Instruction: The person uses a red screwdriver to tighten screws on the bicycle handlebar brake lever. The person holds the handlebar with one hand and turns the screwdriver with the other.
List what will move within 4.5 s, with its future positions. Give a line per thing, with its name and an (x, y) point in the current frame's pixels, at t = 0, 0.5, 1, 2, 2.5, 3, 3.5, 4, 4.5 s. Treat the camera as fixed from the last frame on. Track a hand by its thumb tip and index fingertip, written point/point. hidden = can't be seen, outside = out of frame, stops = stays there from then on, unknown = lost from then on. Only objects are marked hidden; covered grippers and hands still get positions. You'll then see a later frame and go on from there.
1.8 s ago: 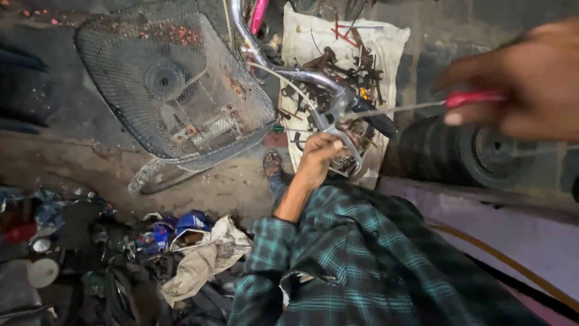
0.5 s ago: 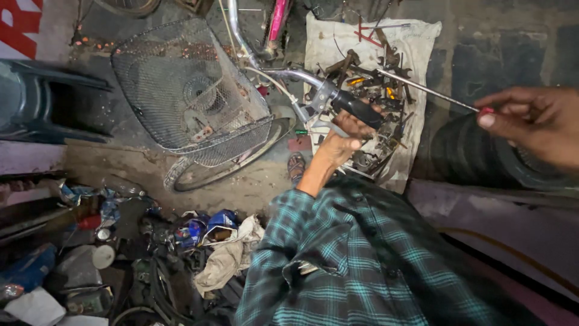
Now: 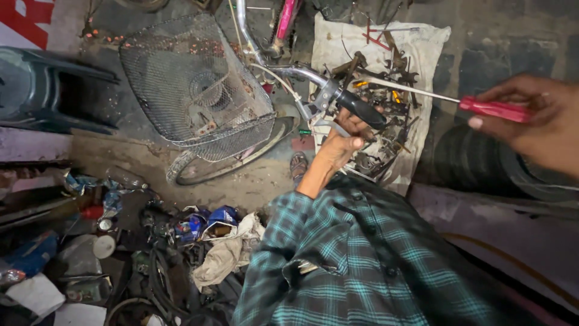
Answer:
red-handled screwdriver: (457, 101) (408, 77) (396, 84) (383, 75) (373, 86) (362, 72) (354, 61) (360, 74) (369, 66)
silver bicycle brake lever: (327, 124) (321, 122) (321, 121) (322, 122) (323, 122) (319, 121) (312, 122) stops
left hand: (364, 141)/(367, 98) (321, 126)/(320, 121) (314, 115)/(320, 114) (314, 116)/(319, 114) (316, 111)/(321, 111) (320, 120)/(319, 120) (323, 129)/(314, 119) (327, 124)/(316, 115) (326, 124)/(317, 117)
right hand: (472, 119)/(480, 101) (426, 78)/(470, 37) (411, 73)/(435, 40) (410, 66)/(423, 39) (401, 75)/(404, 56) unknown

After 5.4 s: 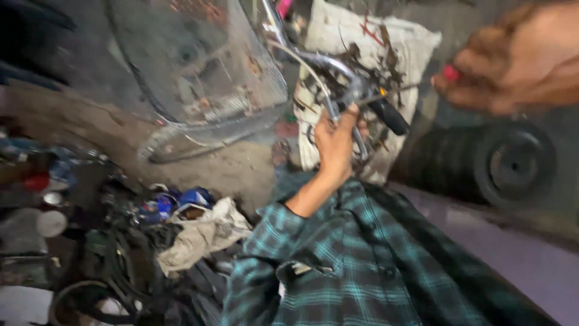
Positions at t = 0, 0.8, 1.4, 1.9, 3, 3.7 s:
red-handled screwdriver: (432, 80) (413, 103) (442, 90) (446, 96) (442, 98) (439, 95)
silver bicycle brake lever: (346, 121) (347, 122) (354, 119) stops
left hand: (353, 109)/(351, 107) (354, 112)/(351, 110) (368, 119)/(360, 112) (366, 118)/(356, 120) (367, 118)/(362, 114) (370, 119)/(361, 110)
right hand: (492, 80)/(447, 72) (459, 124)/(451, 101) (500, 111)/(452, 93) (496, 126)/(457, 92) (505, 119)/(450, 93) (502, 122)/(458, 90)

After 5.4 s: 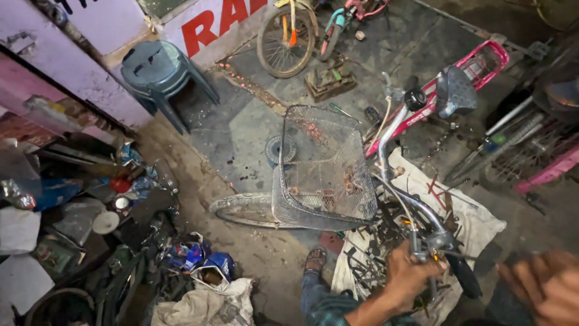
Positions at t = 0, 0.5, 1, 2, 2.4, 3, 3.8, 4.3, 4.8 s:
red-handled screwdriver: (493, 263) (490, 259) (493, 257) (493, 256) (477, 249) (471, 249) (485, 263) stops
silver bicycle brake lever: (427, 263) (421, 262) (423, 259) (418, 258) (416, 253) (414, 251) (404, 245) stops
left hand: (444, 268)/(435, 250) (433, 265)/(427, 250) (434, 261)/(427, 248) (432, 258)/(425, 245) (422, 253)/(421, 243) (418, 252)/(417, 243) (422, 271)/(417, 281) (425, 286)/(455, 253) (430, 283)/(452, 248)
right hand: (525, 287)/(497, 263) (543, 289)/(506, 264) (538, 293)/(514, 256) (511, 280)/(523, 274) (526, 275)/(495, 250) (513, 278)/(480, 250) (467, 274)/(483, 270) (458, 270)/(480, 271) (456, 270)/(477, 269)

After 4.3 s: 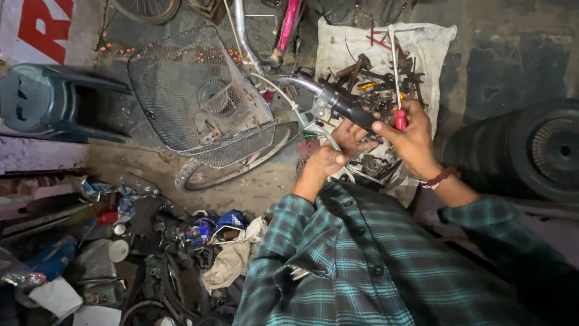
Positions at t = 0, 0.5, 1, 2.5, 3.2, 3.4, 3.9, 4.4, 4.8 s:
red-handled screwdriver: (398, 98) (395, 99) (394, 100) (390, 102) (390, 105) (391, 104) (304, 300) (277, 320) (338, 184)
silver bicycle brake lever: (321, 129) (320, 130) (323, 129) (319, 129) (317, 130) (316, 131) (315, 129) (326, 137) (306, 133)
left hand: (345, 160)/(366, 111) (349, 154)/(363, 107) (355, 150)/(363, 110) (347, 139)/(347, 160) (347, 143)/(343, 164) (346, 141)/(343, 163) (345, 139)/(342, 161) (354, 147)/(341, 170) (332, 143)/(326, 166)
right hand: (375, 124)/(394, 113) (375, 125)/(392, 113) (374, 127)/(388, 116) (375, 126)/(387, 118) (376, 127)/(388, 118) (374, 126)/(388, 116) (353, 215)/(318, 212) (323, 224)/(298, 225) (349, 201)/(339, 194)

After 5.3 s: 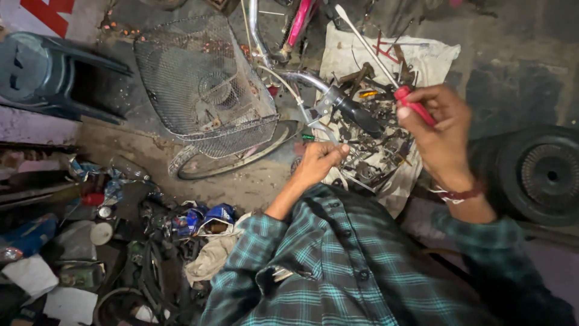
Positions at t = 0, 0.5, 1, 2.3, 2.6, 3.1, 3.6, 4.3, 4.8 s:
red-handled screwdriver: (394, 83) (403, 104) (410, 99) (384, 92) (369, 87) (366, 91) (361, 85) (376, 78) (375, 84)
silver bicycle brake lever: (322, 128) (323, 126) (324, 127) (327, 128) (326, 128) (325, 127) (328, 128) stops
left hand: (346, 147)/(339, 163) (346, 146)/(341, 165) (347, 146)/(341, 155) (330, 130)/(325, 122) (334, 120)/(325, 115) (338, 114)/(326, 110) (344, 122)/(329, 113) (344, 133)/(331, 114) (341, 118)/(331, 114)
right hand: (400, 110)/(410, 98) (412, 115)/(429, 96) (432, 107)/(456, 82) (408, 88)/(431, 58) (387, 80)/(405, 50) (382, 86)/(398, 56) (370, 77)/(381, 45) (369, 75)/(405, 36) (376, 82)/(398, 49)

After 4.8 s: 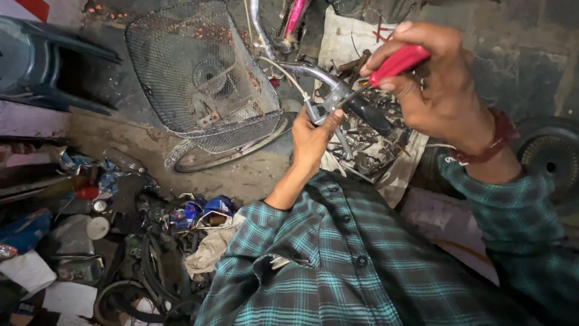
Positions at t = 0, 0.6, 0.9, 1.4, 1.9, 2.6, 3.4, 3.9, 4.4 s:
red-handled screwdriver: (378, 78) (370, 87) (369, 88) (475, 78) (387, 110) (385, 112) (421, 121) (412, 134) (407, 137)
left hand: (340, 111)/(330, 107) (345, 118)/(330, 106) (348, 124)/(330, 110) (350, 141)/(343, 147) (353, 145)/(347, 158) (351, 146)/(346, 159) (343, 150)/(368, 103) (341, 155)/(370, 106) (353, 149)/(369, 112)
right hand: (378, 75)/(403, 40) (370, 88)/(390, 54) (370, 86)/(398, 53) (436, 90)/(462, 61) (375, 121)/(374, 103) (371, 121)/(369, 100) (405, 116)/(406, 114) (398, 133)/(400, 131) (394, 137)/(396, 134)

